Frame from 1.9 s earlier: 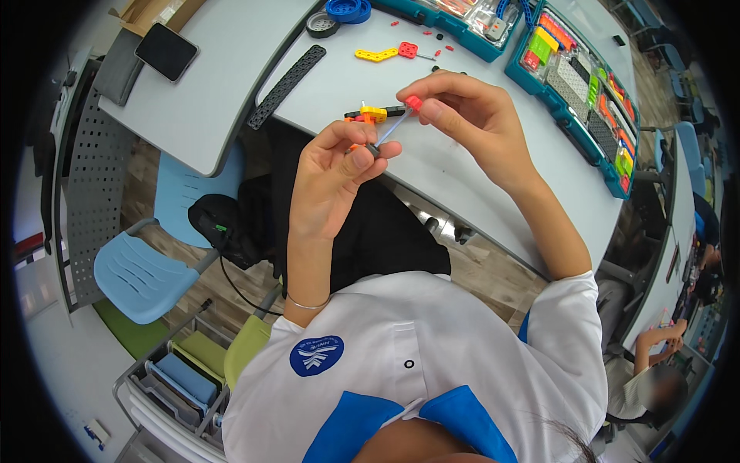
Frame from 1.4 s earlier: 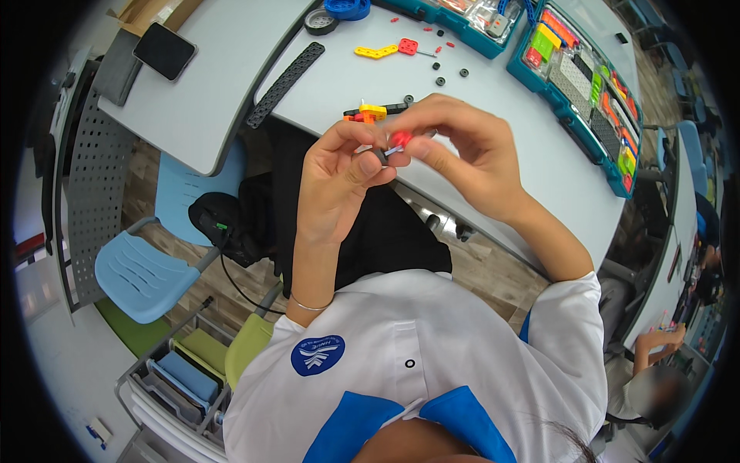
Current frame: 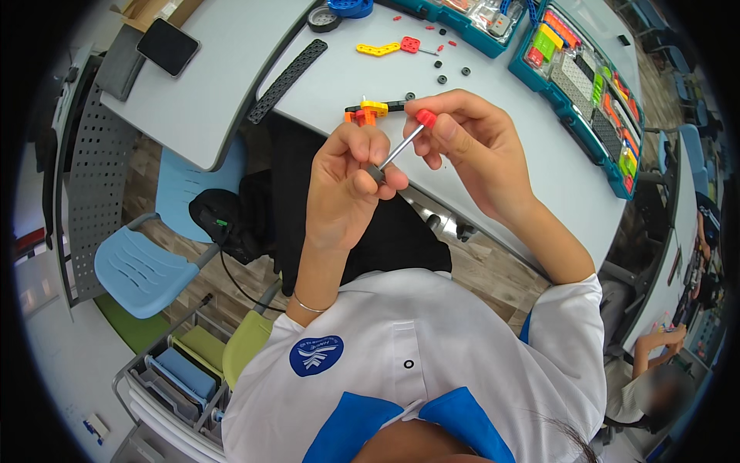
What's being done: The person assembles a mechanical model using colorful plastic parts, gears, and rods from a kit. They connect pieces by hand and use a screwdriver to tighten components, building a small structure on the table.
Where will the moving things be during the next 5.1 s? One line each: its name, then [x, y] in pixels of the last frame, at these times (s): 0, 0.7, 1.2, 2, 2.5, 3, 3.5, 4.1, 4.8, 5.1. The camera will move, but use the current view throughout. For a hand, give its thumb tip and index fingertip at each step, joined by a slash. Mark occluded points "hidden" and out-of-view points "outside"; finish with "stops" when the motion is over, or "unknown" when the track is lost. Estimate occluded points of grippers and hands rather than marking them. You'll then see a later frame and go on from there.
small red gear: [425, 118] [426, 101] [437, 100] [432, 111] [439, 112] [453, 83] [437, 97] [431, 101] [432, 104] [430, 108]
metal axle rod: [401, 146] [416, 134] [412, 129] [421, 141] [423, 141] [399, 118] [420, 126] [421, 133] [426, 132] [420, 133]
thin gray washer: [377, 175] [406, 162] [390, 157] [411, 172] [412, 170] [380, 147] [402, 152] [410, 159] [421, 158] [412, 157]
left hand: [353, 176]/[356, 153] [407, 173]/[385, 154] [386, 164]/[372, 147] [417, 185]/[388, 166] [413, 183]/[390, 166] [377, 154]/[367, 138] [395, 157]/[387, 144] [414, 166]/[398, 157] [418, 168]/[410, 161] [411, 164]/[400, 157]
right hand: [437, 123]/[407, 113] [448, 98]/[415, 95] [437, 117]/[423, 85] [435, 132]/[422, 98] [439, 133]/[428, 99] [465, 89]/[433, 76] [458, 88]/[413, 99] [447, 95]/[424, 109] [442, 91]/[438, 127] [441, 90]/[432, 126]

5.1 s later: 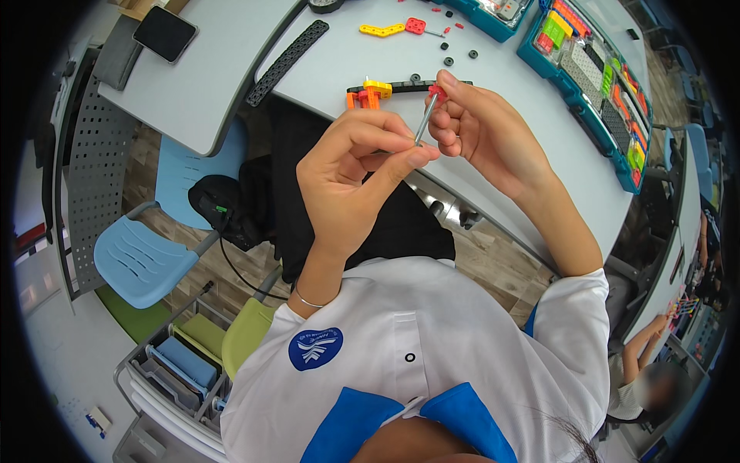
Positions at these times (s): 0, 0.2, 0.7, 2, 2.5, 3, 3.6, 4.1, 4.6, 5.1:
small red gear: [437, 94] [436, 95] [433, 96] [426, 103] [426, 118] [427, 131] [425, 132] [425, 132] hidden hidden
metal axle rod: [425, 119] [424, 120] [422, 121] [429, 132] [413, 131] [421, 135] [434, 122] [429, 123] hidden hidden
thin gray washer: [417, 145] [416, 145] hidden [432, 153] [412, 131] [418, 136] hidden hidden hidden [444, 129]
left hand: [416, 153]/[404, 145] [416, 152]/[403, 145] [412, 151]/[401, 142] [433, 164]/[421, 153] [403, 137]/[404, 125] [411, 139]/[408, 113] [420, 144]/[408, 114] [429, 146]/[422, 123] [427, 141]/[423, 128] [427, 143]/[424, 129]
right hand: [448, 75]/[439, 113] [448, 74]/[437, 113] [444, 75]/[437, 117] [435, 97]/[423, 105] [413, 132]/[419, 133] [441, 126]/[427, 102] [449, 117]/[438, 103] [439, 120]/[431, 107] [444, 140]/[438, 130] [439, 142]/[431, 137]

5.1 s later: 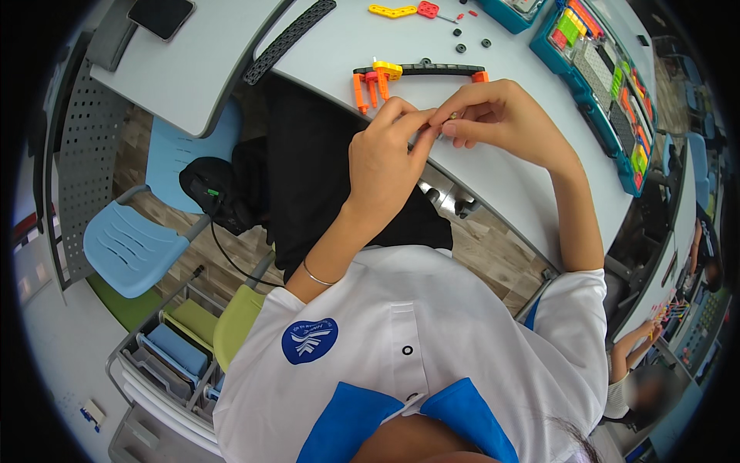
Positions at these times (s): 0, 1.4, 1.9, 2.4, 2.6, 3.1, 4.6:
small red gear: hidden [435, 123] [437, 126] [438, 129] [439, 131] [414, 109] [428, 122]
metal axle rod: hidden [443, 117] hidden hidden hidden [414, 124] [445, 99]
gray spacer ring: [486, 43] [486, 43] [486, 43] [486, 43] [486, 43] [486, 43] [458, 84]
left hand: [432, 130]/[431, 115] [436, 132]/[434, 116] [434, 130]/[434, 118] [430, 133]/[432, 116] [438, 139]/[439, 114] [400, 114]/[409, 93] [429, 128]/[430, 102]
right hand: [448, 130]/[438, 124] [450, 105]/[449, 113] [442, 116]/[440, 120] [446, 126]/[442, 131] [457, 149]/[452, 143] [437, 168]/[421, 143] [474, 88]/[462, 73]

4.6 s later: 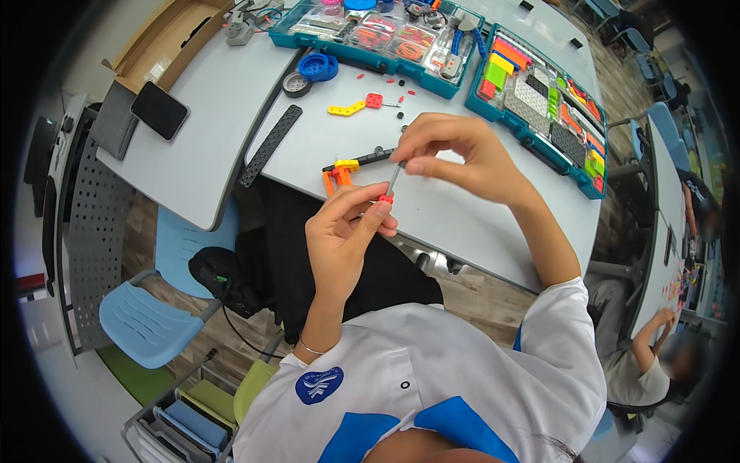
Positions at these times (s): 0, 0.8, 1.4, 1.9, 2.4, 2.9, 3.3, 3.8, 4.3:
small red gear: [385, 200] [381, 198] [385, 202] [343, 190] [368, 193] [379, 197] [381, 200] [388, 203] [409, 207]
metal axle rod: [393, 179] [382, 176] [393, 182] [331, 172] [363, 171] [379, 176] [382, 178] [390, 180] [412, 190]
gray spacer ring: [401, 164] [381, 190] [387, 198] [339, 185] [366, 185] [379, 190] [381, 193] [388, 197] [410, 201]
gray spacer ring: [404, 128] [408, 127] [390, 190] [335, 180] [365, 180] [379, 185] [381, 188] [389, 191] [410, 196]
gray spacer ring: [378, 149] [378, 149] [378, 149] [378, 149] [378, 149] [391, 148] [387, 144] [389, 187] [411, 193]
black beam assembly with orange legs: [372, 159] [372, 159] [372, 159] [381, 164] [385, 170] stops
left hand: [386, 205]/[384, 184] [381, 203]/[375, 179] [387, 207]/[381, 185] [344, 192]/[335, 163] [373, 201]/[361, 166] [385, 204]/[377, 170] [385, 208]/[378, 172] [388, 208]/[374, 170] [406, 214]/[397, 191]
right hand: [411, 166]/[401, 156] [412, 129]/[405, 123] [398, 197]/[387, 186] [407, 165]/[409, 159] [394, 153]/[380, 138] [392, 148]/[386, 138] [392, 154]/[383, 147] [394, 190]/[386, 184] [423, 165]/[422, 162]

